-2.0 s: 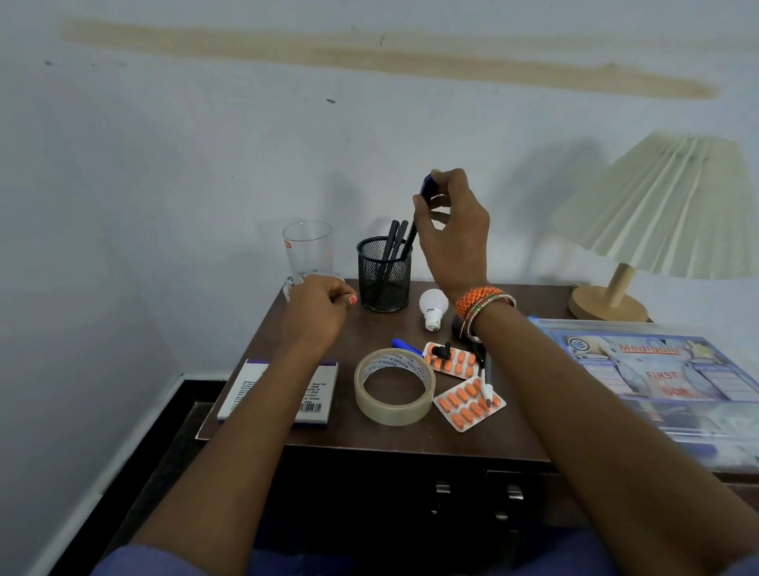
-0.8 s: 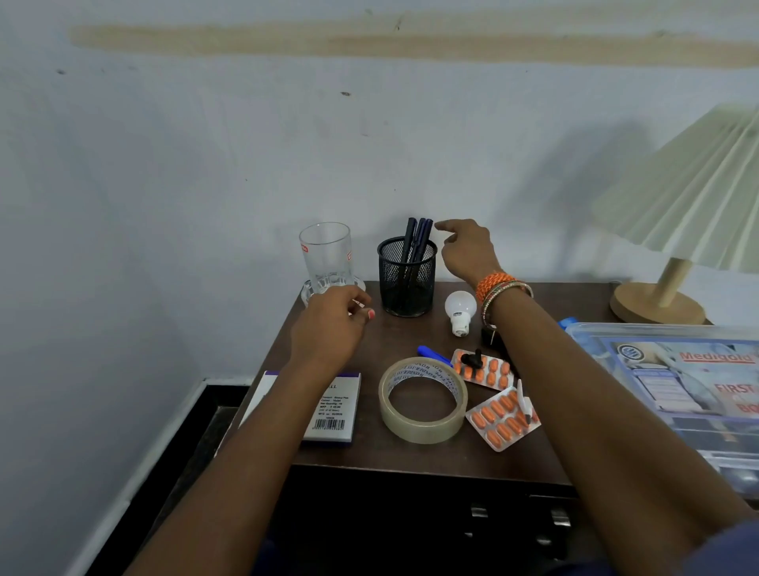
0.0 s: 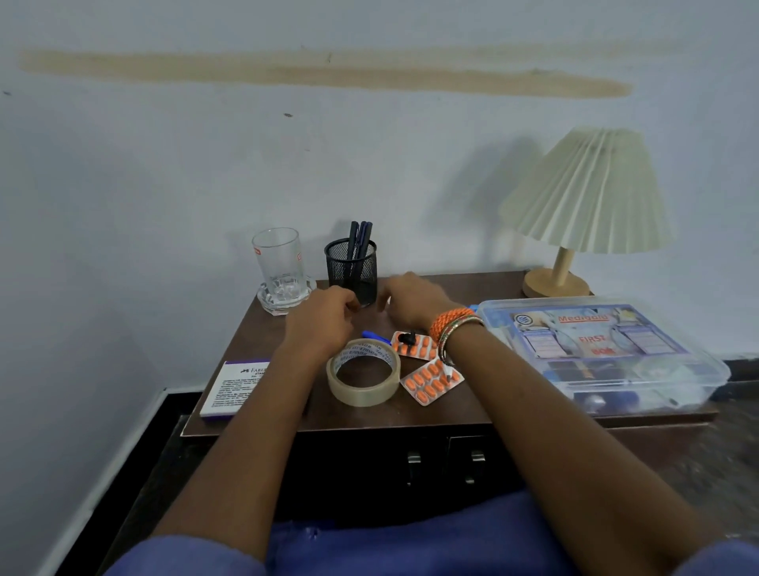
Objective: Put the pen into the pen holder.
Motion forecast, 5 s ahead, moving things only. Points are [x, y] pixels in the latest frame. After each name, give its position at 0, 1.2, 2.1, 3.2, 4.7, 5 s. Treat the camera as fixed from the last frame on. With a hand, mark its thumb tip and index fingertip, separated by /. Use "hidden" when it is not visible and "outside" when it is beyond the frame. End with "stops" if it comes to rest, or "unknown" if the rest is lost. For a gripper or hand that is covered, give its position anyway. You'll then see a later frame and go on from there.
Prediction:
blue pen cap: [376, 337] [376, 337] hidden hidden [424, 230] [420, 234]
black pen barrel: [476, 365] [476, 365] [476, 365] [415, 243] [387, 287] [388, 285]
left hand: [345, 314]/[360, 305] [339, 323]/[334, 337] [395, 316]/[406, 315] [390, 270]/[407, 290] [389, 279]/[397, 280] [389, 278]/[396, 277]
right hand: [390, 308]/[378, 307] [380, 333]/[348, 332] [448, 281]/[453, 271] [406, 232]/[416, 234] [433, 208]/[421, 209] [429, 210]/[415, 214]

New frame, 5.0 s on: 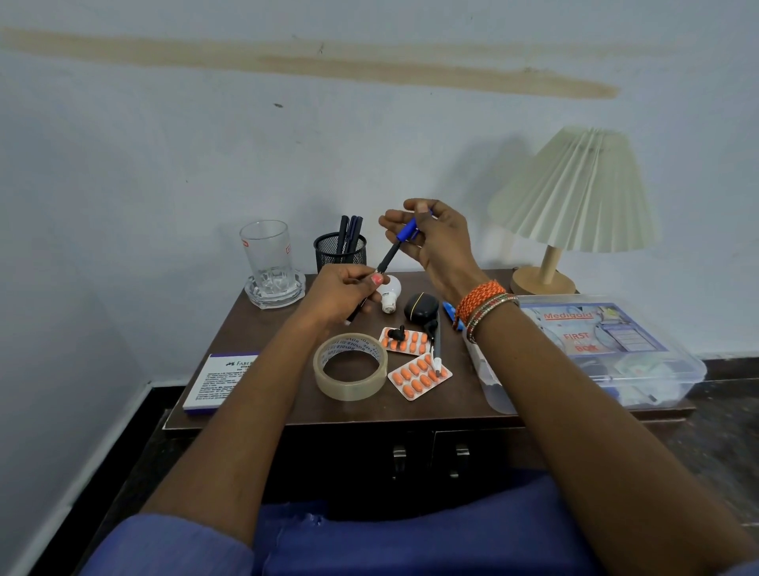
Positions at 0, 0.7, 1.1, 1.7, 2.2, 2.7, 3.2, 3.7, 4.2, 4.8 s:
blue pen cap: [409, 229] [391, 238] [387, 259] [373, 252] [419, 198] [371, 201] [360, 230] stops
black pen barrel: [375, 279] [374, 269] [374, 281] [353, 270] [383, 216] [356, 231] [352, 258] stops
left hand: [377, 273]/[384, 272] [376, 263]/[386, 270] [375, 276]/[379, 277] [353, 272]/[357, 259] [332, 270]/[338, 269] [322, 286]/[320, 235] [316, 301]/[323, 251] [315, 301]/[322, 251] [329, 292]/[342, 252] [363, 312]/[383, 302]
right hand: [419, 205]/[405, 208] [403, 212]/[409, 225] [396, 228]/[410, 238] [380, 239]/[393, 243] [431, 192]/[440, 192] [384, 193]/[380, 187] [373, 219]/[365, 214] [379, 234]/[368, 214] [404, 191]/[377, 187] [437, 315]/[443, 302]

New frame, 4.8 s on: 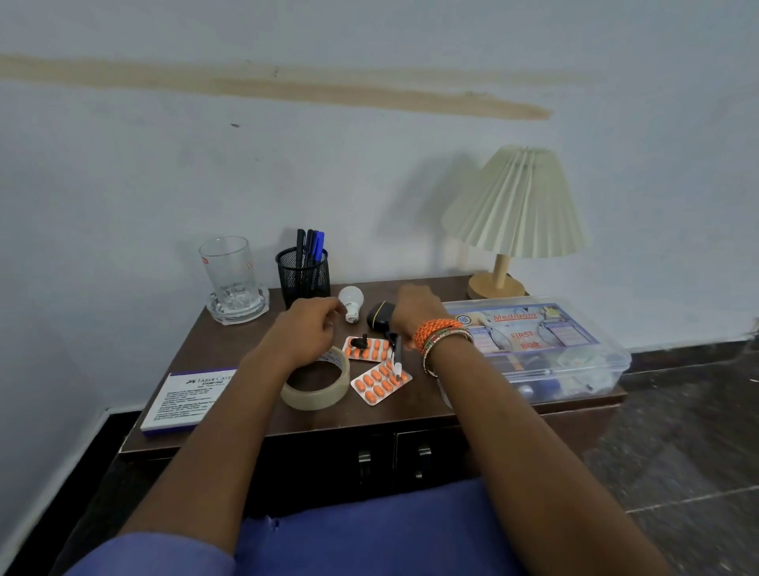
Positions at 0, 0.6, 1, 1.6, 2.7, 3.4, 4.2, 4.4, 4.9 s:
grey pen with white end: [397, 353] [397, 353] [396, 355] [377, 233] [361, 239] [382, 226] [320, 209] [291, 197] [276, 237]
left hand: [324, 322]/[344, 311] [329, 323]/[350, 312] [330, 322]/[350, 313] [385, 298]/[377, 232] [373, 294]/[354, 219] [373, 281]/[362, 271] [281, 283]/[281, 289] [270, 290]/[270, 292] [263, 305]/[263, 295]
right hand: [396, 321]/[402, 309] [390, 319]/[395, 320] [389, 322]/[395, 325] [382, 242]/[373, 247] [365, 249]/[359, 252] [381, 240]/[376, 241] [352, 182]/[358, 167] [317, 174]/[319, 158] [301, 214]/[285, 200]

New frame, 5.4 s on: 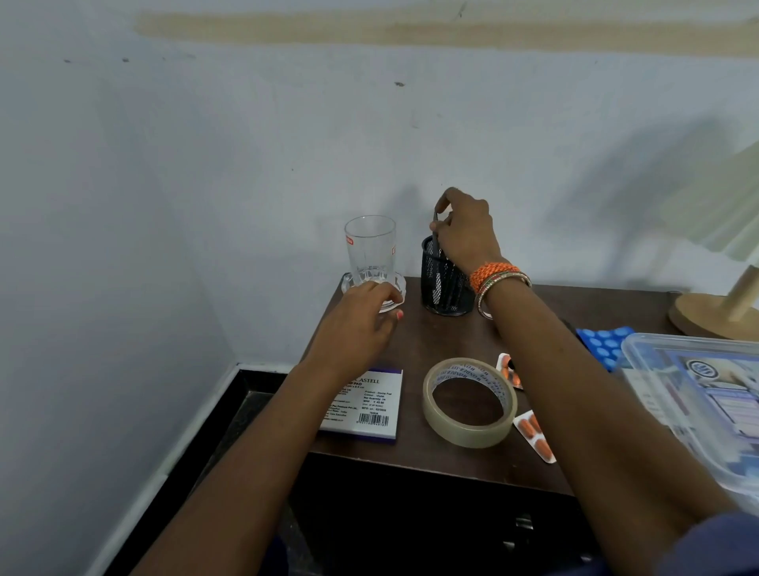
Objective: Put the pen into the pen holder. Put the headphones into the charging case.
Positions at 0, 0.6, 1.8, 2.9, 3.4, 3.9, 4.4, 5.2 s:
grey pen with white end: [435, 253] [465, 225] stops
black earbud charging case with orange interior: [553, 335] [553, 335] [548, 328] [514, 240] [529, 247] [547, 251] [552, 272] [537, 273]
left hand: [401, 308]/[402, 293] [417, 288]/[429, 274] [490, 314]/[511, 304] [497, 254]/[488, 235] [514, 266]/[505, 235] [522, 277]/[514, 240] [544, 288]/[516, 240] [526, 292]/[514, 236]
right hand: [444, 223]/[439, 215] [511, 145]/[487, 135] [531, 341]/[548, 310] [534, 241]/[553, 226] [555, 238]/[548, 234] [584, 216]/[563, 246] [575, 228]/[568, 267] [581, 340]/[558, 329]

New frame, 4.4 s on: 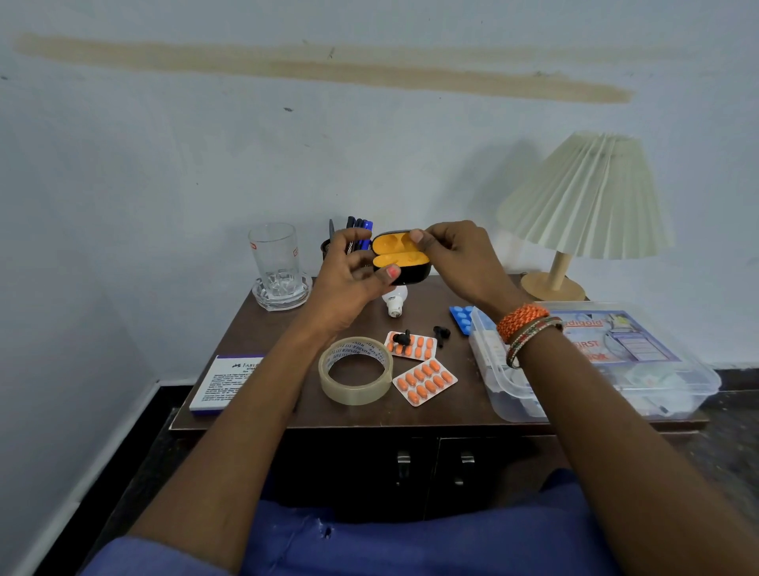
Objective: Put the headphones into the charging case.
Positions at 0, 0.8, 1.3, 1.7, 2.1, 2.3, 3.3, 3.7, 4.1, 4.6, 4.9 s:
black earbud charging case with orange interior: [401, 259] [389, 261] [381, 264] [368, 259] [375, 261] [374, 262] [368, 260] [369, 261] [363, 260] [370, 267] [378, 270]
black earbud: [441, 334] [441, 334] [423, 288] [405, 240] [396, 256] [390, 261] [383, 259] [384, 259] [379, 258] [385, 270] [389, 270]
black earbud: [402, 338] [402, 338] [402, 338] [402, 338] [402, 338] [402, 338] [402, 338] [398, 339] [402, 294] [388, 251] [383, 267]
left hand: [395, 272]/[374, 236] [384, 276]/[372, 233] [376, 277]/[366, 236] [367, 271]/[353, 227] [378, 274]/[366, 231] [372, 274]/[362, 233] [369, 270]/[356, 231] [370, 273]/[356, 232] [364, 271]/[351, 230] [369, 281]/[364, 239] [378, 283]/[375, 239]
right hand: [413, 225]/[418, 255] [442, 313]/[428, 307] [439, 319]/[433, 314] [405, 242]/[403, 228] [395, 261]/[387, 252] [405, 258]/[380, 250] [425, 265]/[408, 268] [398, 335]/[398, 313] [406, 294]/[410, 294] [394, 237]/[388, 255] [387, 251]/[386, 244]

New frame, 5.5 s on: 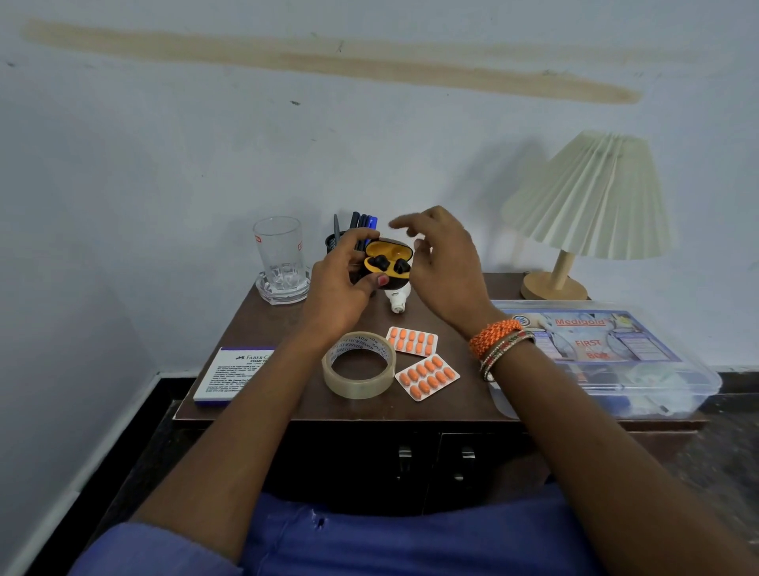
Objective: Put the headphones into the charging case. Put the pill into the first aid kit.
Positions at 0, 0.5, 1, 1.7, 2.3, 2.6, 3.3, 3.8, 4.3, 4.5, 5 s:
black earbud charging case with orange interior: [388, 262] [402, 266] [391, 265] [406, 252] [415, 259] [410, 279] stops
left hand: [384, 275]/[379, 231] [394, 277]/[387, 235] [380, 265]/[371, 239] [367, 248]/[358, 234] [364, 302]/[382, 281] [378, 303]/[395, 283] [366, 310]/[384, 288] [358, 308]/[379, 286] [380, 301]/[405, 278] [462, 329]/[471, 299] [533, 382]/[535, 345]
right hand: [424, 248]/[394, 222] [419, 244]/[412, 255] [408, 256]/[401, 248] [404, 273]/[403, 231] [414, 269]/[419, 255] [412, 290]/[409, 270] [407, 288]/[409, 267] [437, 254]/[420, 240] [454, 278]/[433, 265] [491, 293]/[474, 280] [615, 411]/[601, 331]

